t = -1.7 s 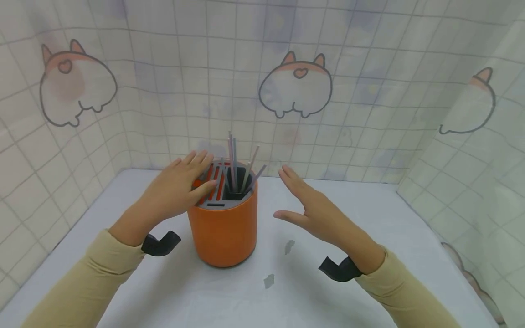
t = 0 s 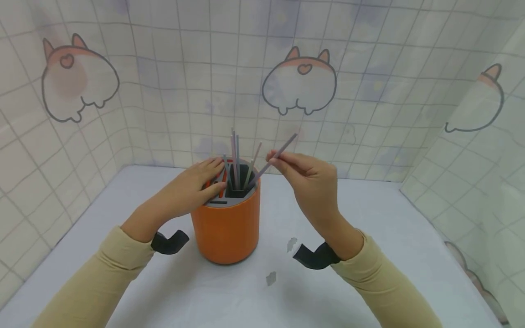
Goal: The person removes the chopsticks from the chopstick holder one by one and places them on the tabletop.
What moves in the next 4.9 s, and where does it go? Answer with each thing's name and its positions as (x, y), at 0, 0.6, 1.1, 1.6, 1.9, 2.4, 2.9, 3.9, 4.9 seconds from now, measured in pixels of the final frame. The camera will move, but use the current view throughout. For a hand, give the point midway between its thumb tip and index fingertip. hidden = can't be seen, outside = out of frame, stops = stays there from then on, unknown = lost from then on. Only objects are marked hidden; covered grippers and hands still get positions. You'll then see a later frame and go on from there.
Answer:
purple chopstick: (267, 165) (301, 140) (330, 136) (294, 192) (284, 216) (276, 237) (273, 249) stops
right hand: (270, 160) (299, 137) (329, 128) (297, 171) (287, 189) (277, 209) (274, 221) (274, 227) (268, 177)

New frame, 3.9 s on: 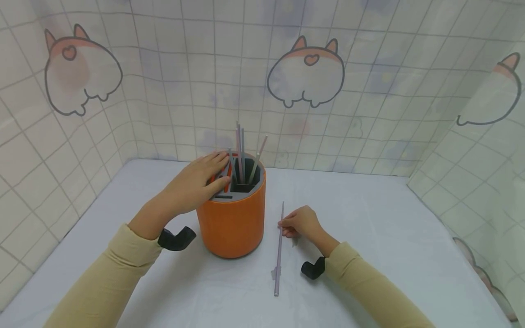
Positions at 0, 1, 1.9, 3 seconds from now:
green chopstick: (252, 172) (252, 172) (252, 174) (307, 125)
right hand: (278, 222) (274, 172) (250, 167) (313, 104)

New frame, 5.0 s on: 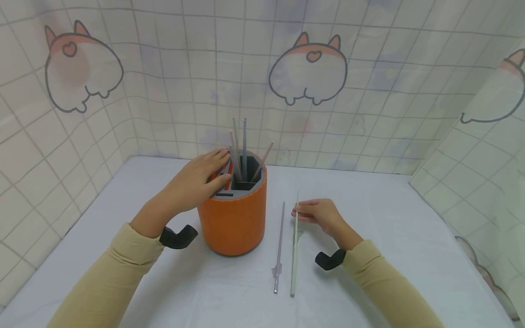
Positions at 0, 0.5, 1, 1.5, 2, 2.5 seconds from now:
right hand: (294, 205) (292, 209) (294, 210) (284, 174) (265, 159) unknown

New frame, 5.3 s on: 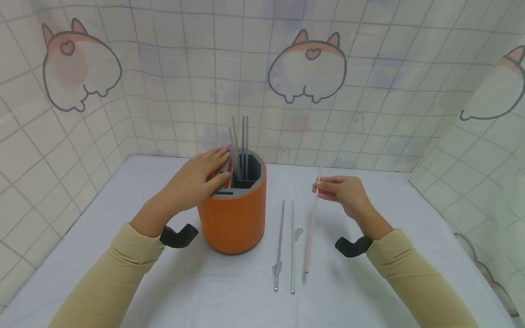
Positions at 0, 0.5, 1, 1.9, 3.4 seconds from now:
pink chopstick: (313, 221) (308, 237) (305, 244) stops
right hand: (314, 180) (306, 197) (304, 205) (303, 203) (246, 141)

